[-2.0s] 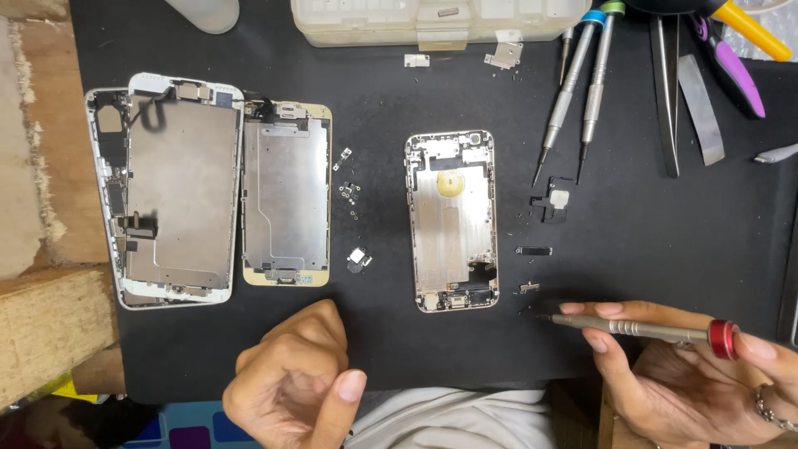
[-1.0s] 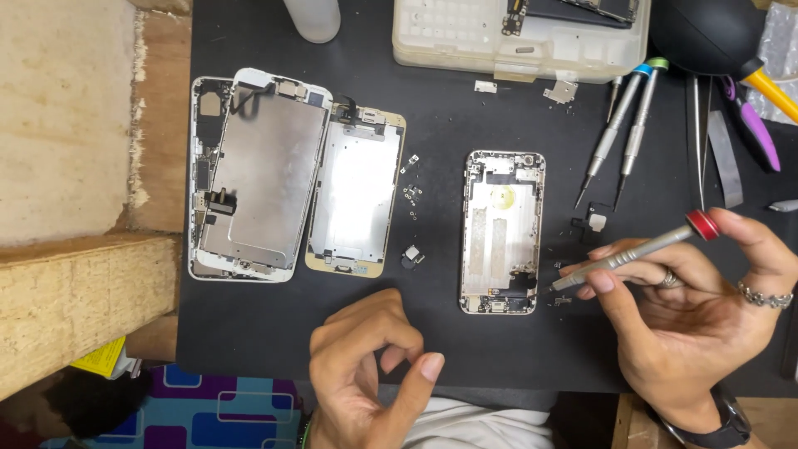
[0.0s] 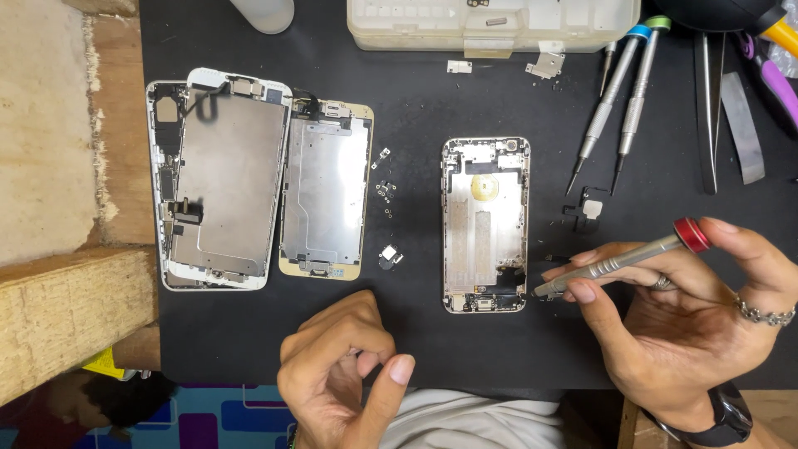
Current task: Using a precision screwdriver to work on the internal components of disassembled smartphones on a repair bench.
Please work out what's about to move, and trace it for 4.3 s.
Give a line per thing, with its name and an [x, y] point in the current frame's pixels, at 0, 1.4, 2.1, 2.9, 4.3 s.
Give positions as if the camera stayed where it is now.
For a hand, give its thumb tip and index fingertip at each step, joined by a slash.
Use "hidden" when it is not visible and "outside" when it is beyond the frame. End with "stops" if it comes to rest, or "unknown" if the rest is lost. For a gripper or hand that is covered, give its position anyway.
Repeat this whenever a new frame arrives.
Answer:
silver precision screwdriver with red cap: [621, 261] [615, 266] [604, 268] [615, 370] [613, 300]
left hand: [412, 349]/[387, 378] [408, 347]/[386, 379] [410, 349]/[384, 379] [399, 350]/[379, 381] [456, 353]/[467, 314]
right hand: [574, 270]/[675, 238] [566, 269]/[620, 267] [559, 273]/[660, 241] [559, 362]/[560, 325] [566, 302]/[595, 302]

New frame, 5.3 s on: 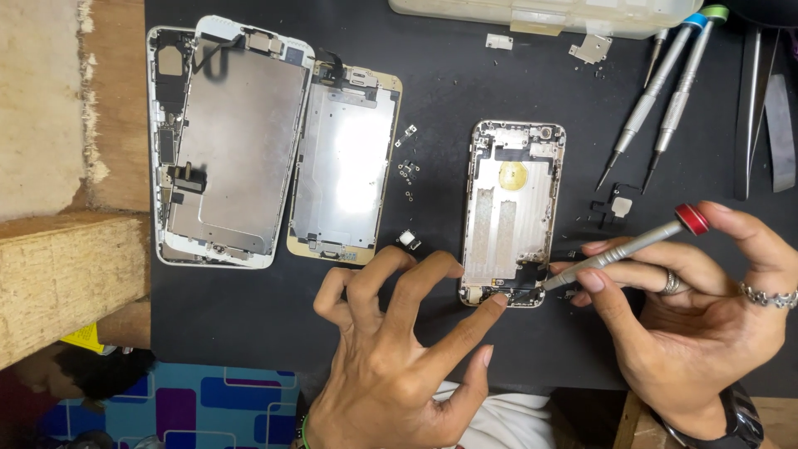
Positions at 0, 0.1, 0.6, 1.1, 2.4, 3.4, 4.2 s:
silver precision screwdriver with red cap: [627, 249] [625, 248] [624, 244] [644, 242] [651, 265] [659, 270] [642, 327]
left hand: [482, 344]/[499, 303] [483, 345]/[500, 301] [482, 344]/[502, 299] [495, 329]/[495, 298] [536, 313]/[522, 327] [527, 304]/[524, 318] [458, 306]/[486, 287]
right hand: [592, 265]/[701, 210] [591, 263]/[698, 208] [592, 259]/[702, 200] [617, 263]/[720, 194] [628, 281]/[740, 213] [630, 286]/[759, 228] [676, 352]/[594, 305]

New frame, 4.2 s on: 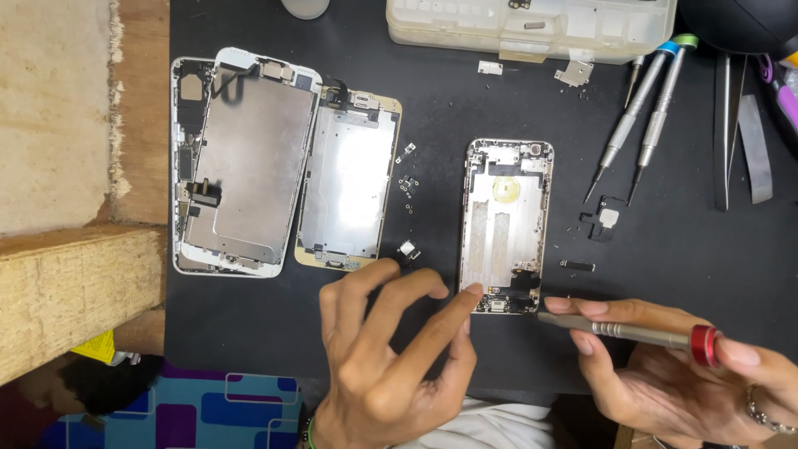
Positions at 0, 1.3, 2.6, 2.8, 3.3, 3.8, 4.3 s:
silver precision screwdriver with red cap: [627, 332] [591, 371] [593, 364] [596, 365] [604, 353] [706, 334] [689, 327]
left hand: [451, 311]/[476, 293] [448, 325]/[469, 299] [457, 343]/[487, 306] [454, 342]/[485, 307] [453, 345]/[487, 309] [416, 342]/[480, 324] [414, 338]/[481, 321]
right hand: [658, 355]/[583, 312] [638, 401]/[566, 330] [539, 341]/[576, 330] [542, 353]/[588, 332] [573, 366]/[571, 323] [645, 322]/[703, 337] [636, 322]/[762, 308]

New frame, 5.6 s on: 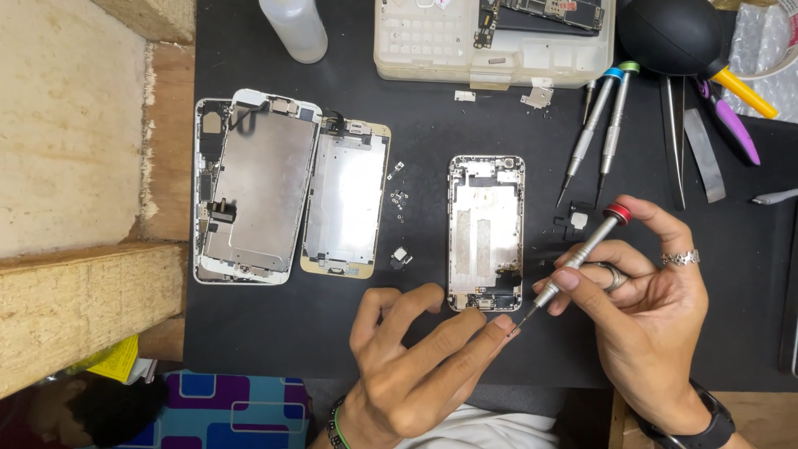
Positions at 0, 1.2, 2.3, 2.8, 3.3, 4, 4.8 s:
silver precision screwdriver with red cap: [575, 263] [616, 277] [617, 280] [603, 324] [644, 317] [641, 276] [592, 346]
left hand: [513, 320]/[502, 321] [517, 316]/[498, 317] [492, 312]/[485, 300] [439, 325]/[463, 296] [433, 327]/[458, 297] [434, 331]/[468, 297] [430, 327]/[452, 306]
right hand: [564, 274]/[621, 205] [577, 289]/[694, 241] [565, 289]/[691, 250] [648, 321]/[564, 314] [579, 319]/[598, 317] [590, 277]/[625, 307] [541, 364]/[551, 318]

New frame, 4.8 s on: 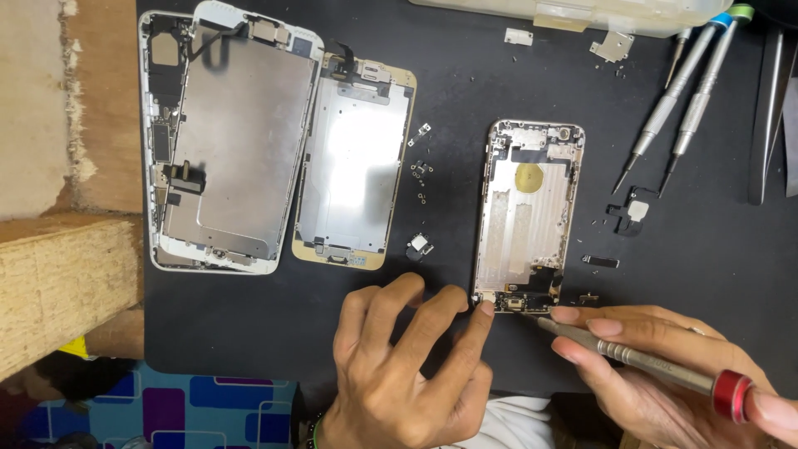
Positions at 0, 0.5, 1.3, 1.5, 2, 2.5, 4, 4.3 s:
silver precision screwdriver with red cap: [636, 359] [627, 358] [605, 371] [606, 366] [603, 362] [596, 370] [658, 291] [694, 281]
left hand: [453, 337]/[482, 312] [453, 336]/[480, 314] [443, 339]/[482, 307] [444, 339]/[483, 308] [444, 339]/[487, 307] [445, 339]/[491, 306] [430, 337]/[489, 309] [432, 338]/[491, 309]
right hand: [569, 371]/[589, 322] [704, 376]/[585, 330] [540, 364]/[578, 327] [598, 365]/[573, 329] [547, 356]/[579, 327] [548, 345]/[570, 323] [635, 320]/[646, 303] [683, 300]/[677, 298]

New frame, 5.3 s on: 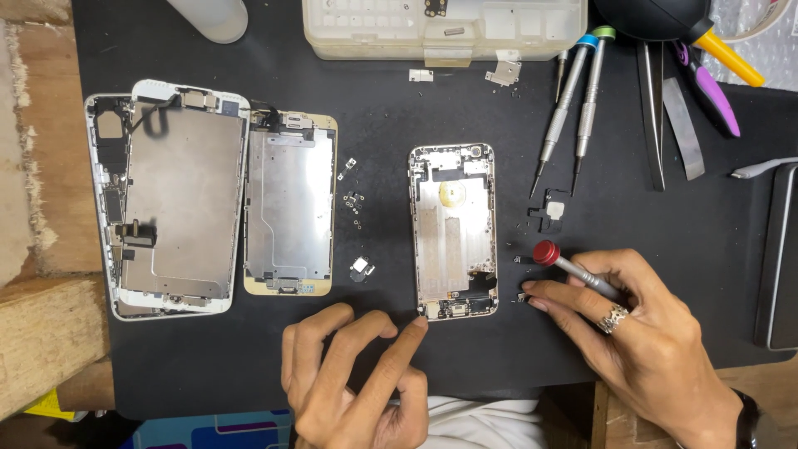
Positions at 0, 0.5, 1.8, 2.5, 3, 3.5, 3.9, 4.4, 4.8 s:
silver precision screwdriver with red cap: [586, 277] [589, 275] [579, 260] [535, 266] [524, 265] [523, 273] [538, 267] [541, 275] [524, 274]
small metal bracket: [522, 297] [522, 296] [520, 301] [477, 324] [463, 307] [467, 309] [470, 311] [473, 317] [463, 307]
left hand: [377, 354]/[423, 326] [378, 356]/[423, 326] [375, 379]/[427, 357] [463, 328]/[457, 329] [439, 301]/[441, 306] [442, 301]/[443, 310] [467, 316]/[456, 298] [444, 318]/[446, 321] [434, 306]/[438, 304]
right hand: [545, 308]/[540, 285] [545, 303]/[538, 283] [546, 297]/[543, 285] [502, 312]/[499, 290] [487, 307]/[489, 282] [485, 311]/[485, 284] [495, 307]/[499, 290] [487, 318]/[493, 298] [480, 311]/[486, 291]

